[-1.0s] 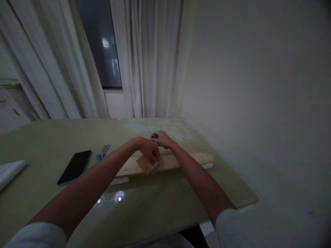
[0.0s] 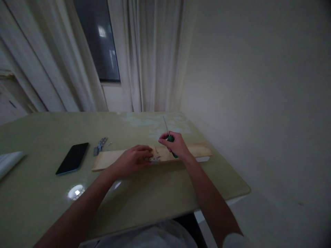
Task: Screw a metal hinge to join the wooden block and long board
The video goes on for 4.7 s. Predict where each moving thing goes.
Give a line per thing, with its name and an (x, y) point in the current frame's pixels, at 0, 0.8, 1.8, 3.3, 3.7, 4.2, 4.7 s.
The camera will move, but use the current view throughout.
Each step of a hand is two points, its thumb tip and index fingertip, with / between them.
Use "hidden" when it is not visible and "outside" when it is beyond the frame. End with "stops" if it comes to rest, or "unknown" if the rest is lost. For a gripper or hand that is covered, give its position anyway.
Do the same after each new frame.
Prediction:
green-handled screwdriver: (170, 137) (162, 133) (163, 132) (155, 154) (155, 154) (153, 157) (151, 159)
small metal hinge: (154, 159) (158, 177) (154, 160) (152, 165) (151, 165) hidden hidden
small screw: hidden (152, 141) (153, 142) (149, 162) (149, 161) hidden hidden
left hand: (150, 163)/(154, 156) (158, 186)/(163, 184) (145, 167)/(154, 163) (144, 171)/(150, 167) (143, 172)/(149, 168) (144, 171)/(150, 166) (146, 167)/(149, 164)
right hand: (159, 140)/(161, 140) (155, 140)/(155, 141) (155, 140)/(155, 142) (151, 161)/(149, 163) (151, 160)/(150, 162) (150, 163)/(148, 165) (149, 163)/(148, 165)

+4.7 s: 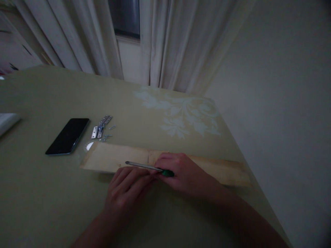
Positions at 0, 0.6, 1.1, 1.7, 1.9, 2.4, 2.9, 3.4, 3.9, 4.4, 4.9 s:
green-handled screwdriver: (159, 170) (163, 160) (205, 164) (189, 165) (188, 165) (190, 163) (176, 168) (169, 184) (172, 181) (174, 188) (169, 197)
left hand: (150, 178)/(155, 177) (152, 168)/(148, 169) (154, 168)/(153, 165) (154, 167)/(154, 165) (155, 167)/(154, 165) (155, 167)/(155, 165) (157, 170)/(155, 166) (153, 174)/(156, 169) (155, 168)/(156, 159) (159, 173)/(152, 161) (155, 173)/(157, 170)
right hand: (155, 177)/(153, 179) (165, 174)/(154, 166) (204, 170)/(198, 159) (181, 163)/(188, 133) (182, 163)/(187, 134) (182, 160)/(187, 134) (164, 164)/(167, 148) (165, 181)/(148, 156) (172, 174)/(146, 162) (179, 181)/(150, 168) (160, 199)/(147, 174)

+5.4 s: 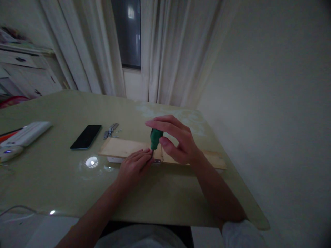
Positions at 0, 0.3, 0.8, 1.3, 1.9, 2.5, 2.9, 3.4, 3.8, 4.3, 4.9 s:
right hand: (159, 140)/(146, 127) (153, 139)/(149, 129) (152, 141)/(148, 130) (153, 139)/(148, 124) (160, 135)/(149, 117) (154, 135)/(153, 126) (158, 133)/(154, 124) (156, 133)/(153, 121) (153, 135)/(152, 122) (160, 138)/(153, 121) (164, 135)/(154, 122)

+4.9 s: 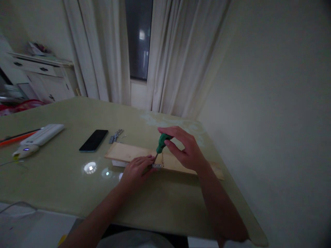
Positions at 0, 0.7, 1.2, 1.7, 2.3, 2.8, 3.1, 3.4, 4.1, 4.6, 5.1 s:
right hand: (166, 142)/(158, 130) (161, 144)/(157, 131) (159, 145)/(152, 132) (156, 142)/(154, 131) (162, 141)/(154, 126) (162, 143)/(154, 130) (162, 140)/(158, 127) (157, 141)/(157, 132) (157, 145)/(153, 133) (158, 141)/(158, 132) (154, 142)/(155, 131)

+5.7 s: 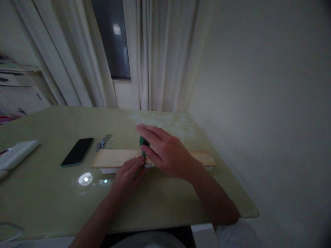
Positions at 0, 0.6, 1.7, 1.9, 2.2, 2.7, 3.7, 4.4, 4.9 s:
right hand: (141, 146)/(131, 132) (147, 146)/(133, 136) (137, 147)/(137, 137) (144, 143)/(139, 131) (143, 139)/(144, 133) (143, 141)/(141, 132) (143, 143)/(137, 131) (136, 146)/(139, 137) (146, 138)/(144, 132)

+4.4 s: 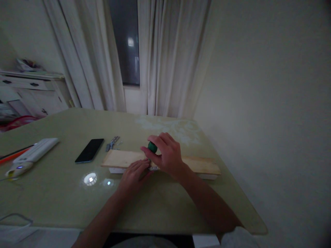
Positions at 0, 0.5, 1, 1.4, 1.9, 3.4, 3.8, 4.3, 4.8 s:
right hand: (144, 148)/(147, 140) (154, 142)/(152, 136) (148, 150)/(142, 136) (154, 143)/(150, 133) (152, 146)/(147, 134) (152, 140)/(156, 139) (152, 140)/(156, 141) (152, 139)/(156, 138) (151, 144)/(152, 138)

